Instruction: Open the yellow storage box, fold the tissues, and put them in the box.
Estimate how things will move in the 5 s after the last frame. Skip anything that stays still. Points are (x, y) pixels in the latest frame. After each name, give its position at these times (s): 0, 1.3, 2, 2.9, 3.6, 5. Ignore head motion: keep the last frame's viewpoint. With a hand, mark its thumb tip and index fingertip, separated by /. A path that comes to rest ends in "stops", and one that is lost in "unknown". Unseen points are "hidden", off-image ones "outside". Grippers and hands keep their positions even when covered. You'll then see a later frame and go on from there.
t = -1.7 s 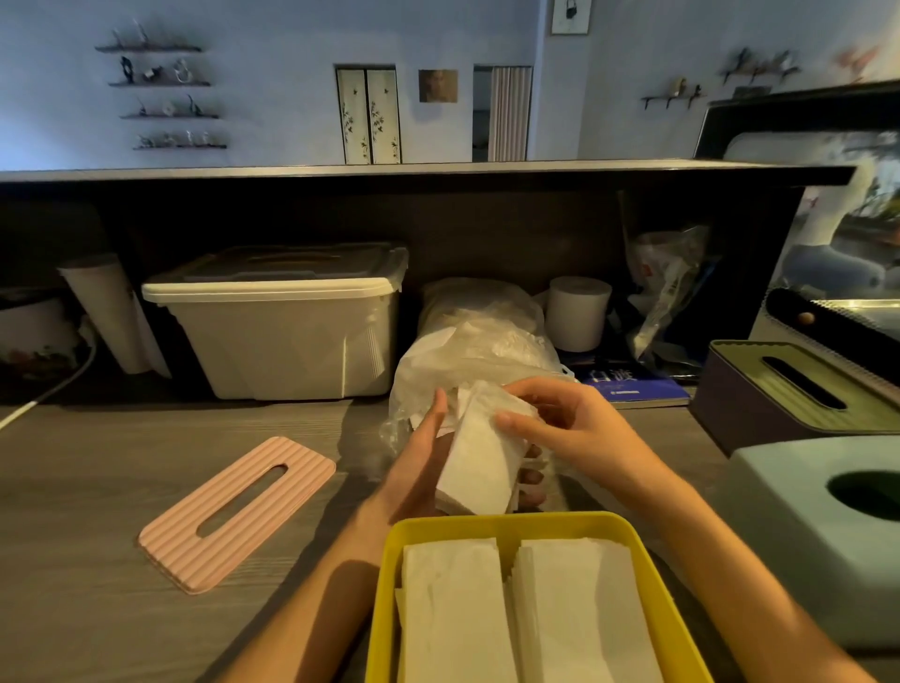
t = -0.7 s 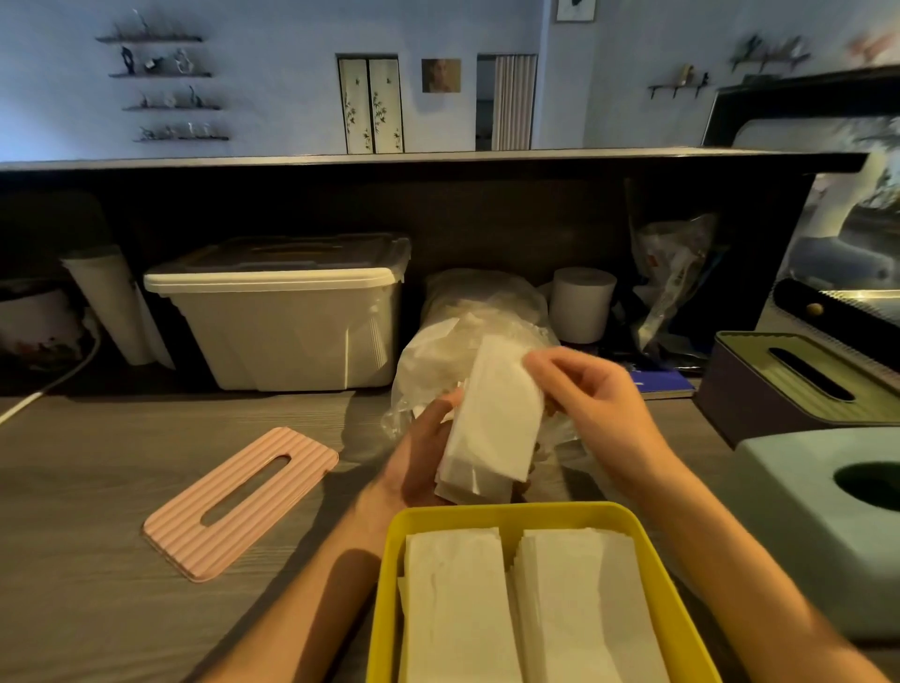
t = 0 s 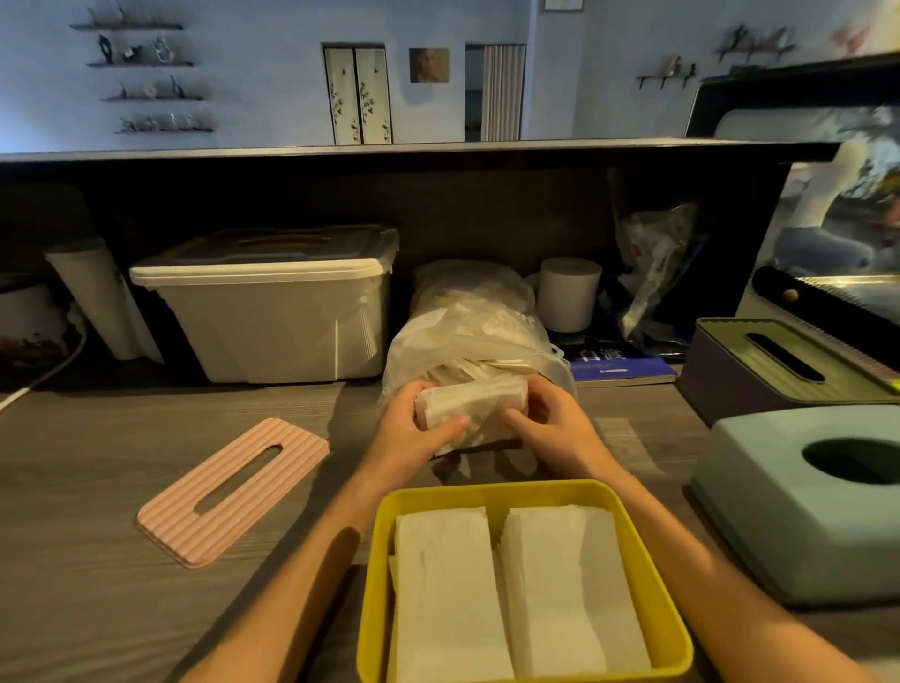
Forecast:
stack of white tissues: (474, 410) (476, 408) (457, 539) (444, 574) stops
left hand: (469, 416)/(453, 391) (465, 411)/(456, 378) (449, 537)/(407, 479) (438, 455)/(421, 437) (427, 373)/(425, 351) (431, 361)/(449, 361)
right hand: (498, 410)/(497, 382) (510, 409)/(498, 380) (474, 525)/(463, 516) (518, 408)/(520, 404) (473, 379)/(468, 351) (514, 392)/(516, 355)

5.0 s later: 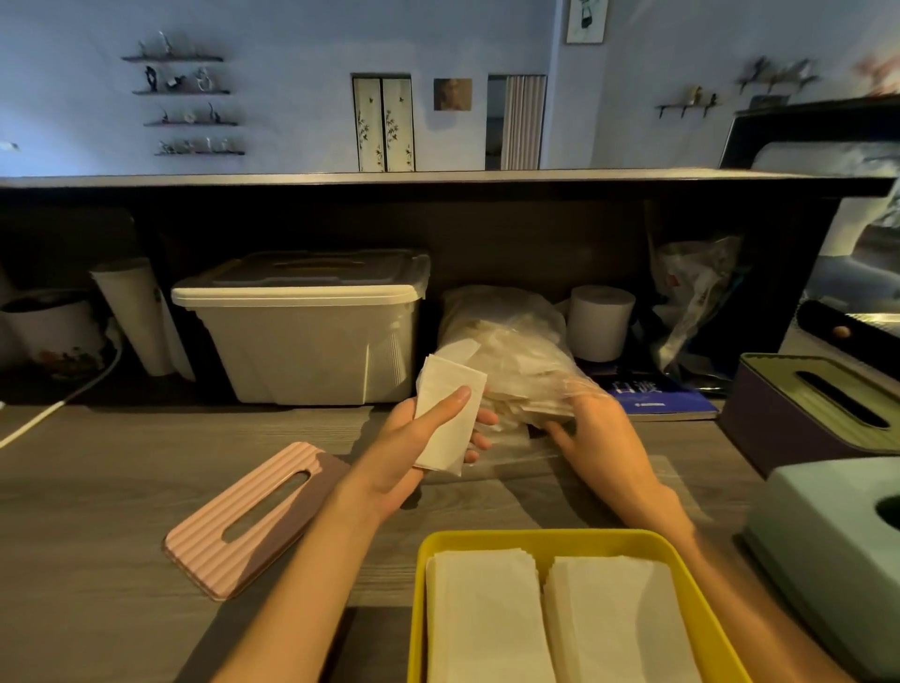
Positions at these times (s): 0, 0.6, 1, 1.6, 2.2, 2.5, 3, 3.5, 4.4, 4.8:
stack of white tissues: (447, 413) (437, 411) (436, 412) (482, 438) (468, 431) (448, 422) (432, 423) (469, 448) (489, 447) (494, 445)
left hand: (468, 392)/(484, 392) (457, 388)/(469, 387) (458, 390)/(467, 389) (456, 372)/(484, 402) (478, 401)/(494, 411) (425, 378)/(472, 391) (418, 374)/(456, 388) (452, 388)/(492, 420) (510, 451)/(513, 439) (501, 425)/(520, 445)
right hand: (547, 424)/(550, 385) (544, 413)/(538, 399) (544, 392)/(535, 378) (516, 387)/(507, 351) (515, 410)/(516, 402) (488, 468)/(500, 422) (526, 392)/(510, 380) (501, 432)/(483, 415) (520, 379)/(518, 374) (548, 357)/(543, 340)

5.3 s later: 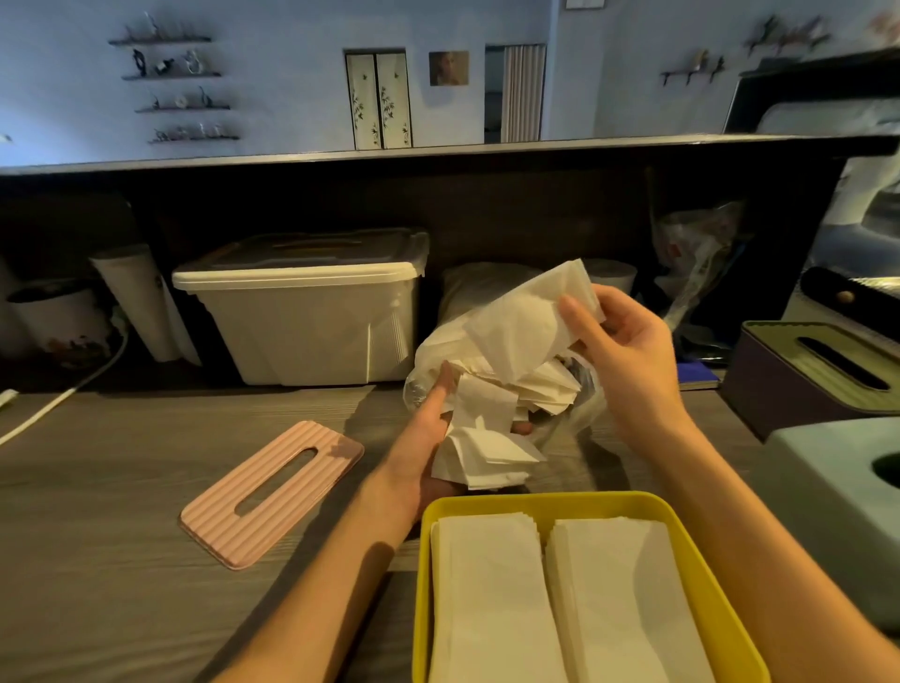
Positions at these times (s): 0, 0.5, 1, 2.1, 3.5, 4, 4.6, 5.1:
stack of white tissues: (488, 423) (495, 430) (490, 432) (509, 440) (555, 401) (645, 563) (626, 573) (626, 573)
left hand: (461, 367)/(485, 377) (430, 378)/(462, 390) (454, 365)/(531, 407) (498, 396)/(490, 403) (534, 383)/(524, 375) (635, 571)/(576, 513) (564, 479)/(536, 454) (471, 364)/(470, 343)
right hand: (566, 303)/(559, 289) (519, 400)/(498, 390) (500, 391)/(495, 380) (532, 446)/(525, 387) (611, 387)/(594, 363) (643, 474)/(623, 463) (609, 443)/(612, 428) (553, 374)/(553, 348)

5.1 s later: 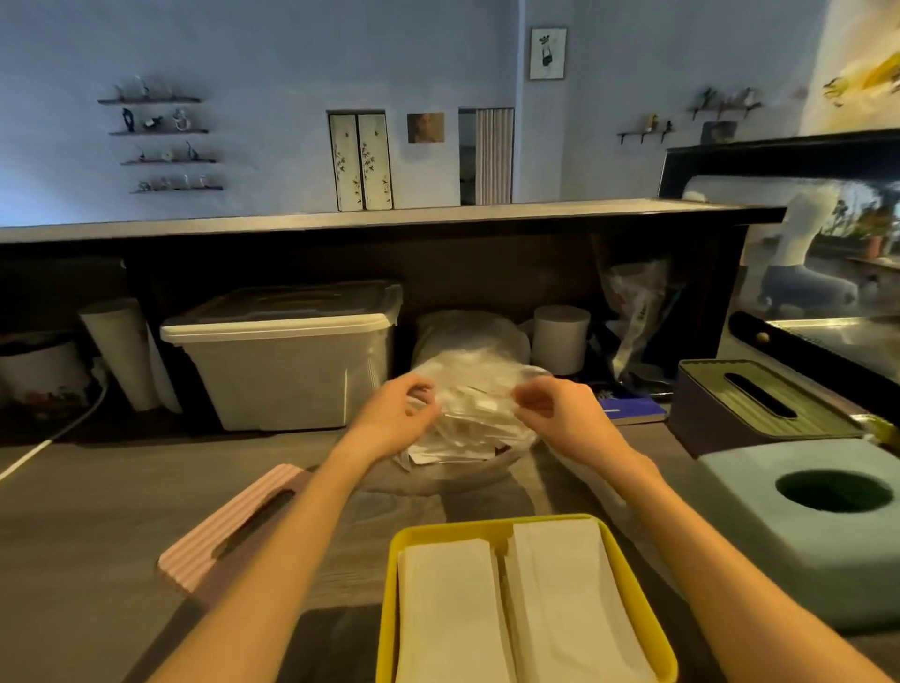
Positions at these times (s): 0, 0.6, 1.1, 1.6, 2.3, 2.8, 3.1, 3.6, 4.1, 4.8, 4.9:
stack of white tissues: hidden hidden (470, 417) (485, 426) (477, 424) (457, 441) (470, 445) (482, 461) stops
left hand: (439, 405)/(438, 386) (445, 417)/(443, 408) (448, 435)/(440, 403) (448, 421)/(460, 394) (434, 385)/(456, 390) (446, 410)/(455, 408) (457, 416)/(457, 427) (454, 409)/(506, 434) (436, 407)/(499, 435) (461, 414)/(494, 435) (456, 415)/(490, 430)
right hand: (514, 413)/(514, 389) (494, 428)/(482, 411) (502, 434)/(487, 400) (500, 443)/(484, 395) (494, 402)/(493, 388) (510, 399)/(516, 380) (527, 374)/(512, 356) (488, 411)/(489, 403) (495, 396)/(484, 396) (500, 423)/(498, 404) (506, 416)/(502, 403)

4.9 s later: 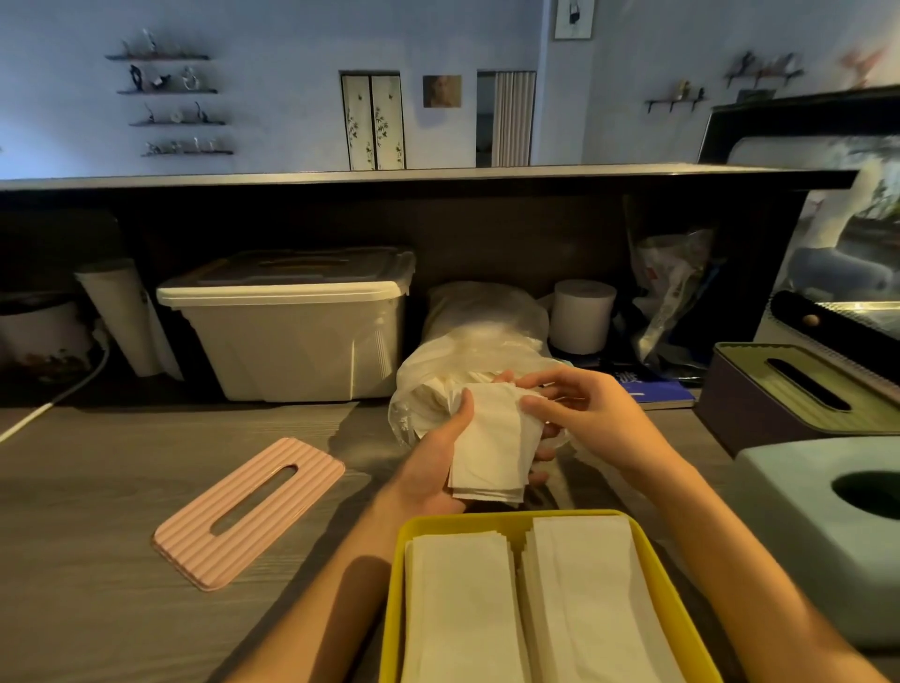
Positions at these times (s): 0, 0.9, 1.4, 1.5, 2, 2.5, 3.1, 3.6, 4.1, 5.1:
stack of white tissues: (494, 442) (485, 450) (481, 416) (480, 420) (482, 442) (471, 405) (488, 523) (465, 572) (466, 591) (466, 591)
left hand: (470, 393)/(507, 410) (455, 375)/(520, 408) (477, 421)/(466, 403) (478, 426)/(470, 406) (470, 407)/(473, 412) (460, 407)/(452, 377) (470, 541)/(434, 460) (459, 679)/(461, 559) (431, 453)/(432, 444) (444, 398)/(450, 398)
right hand: (525, 397)/(521, 382) (506, 404)/(509, 387) (512, 414)/(507, 399) (505, 423)/(502, 400) (496, 452)/(479, 404) (522, 399)/(515, 358) (506, 529)/(498, 510) (480, 586)/(499, 551) (521, 429)/(518, 410) (496, 401)/(488, 383)

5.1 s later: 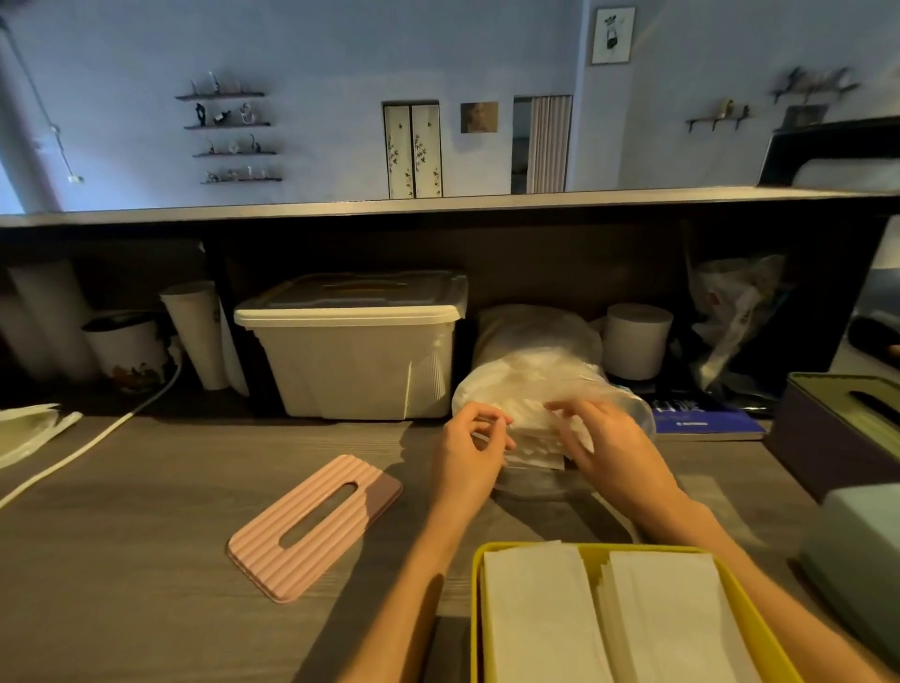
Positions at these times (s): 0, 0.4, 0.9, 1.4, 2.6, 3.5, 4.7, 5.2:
stack of white tissues: hidden hidden (563, 404) (550, 431) (559, 415) (544, 457) (570, 490) (667, 509)
left hand: (503, 422)/(509, 422) (493, 417)/(499, 416) (513, 393)/(516, 393) (549, 439)/(545, 414) (535, 439)/(530, 438) (514, 413)/(551, 426) (556, 485)/(557, 460) (672, 507)/(630, 452)
right hand: (554, 427)/(546, 407) (559, 425)/(549, 411) (595, 384)/(583, 373) (566, 392)/(549, 387) (608, 366)/(607, 352) (560, 418)/(565, 408) (601, 504)/(597, 468) (687, 454)/(678, 436)

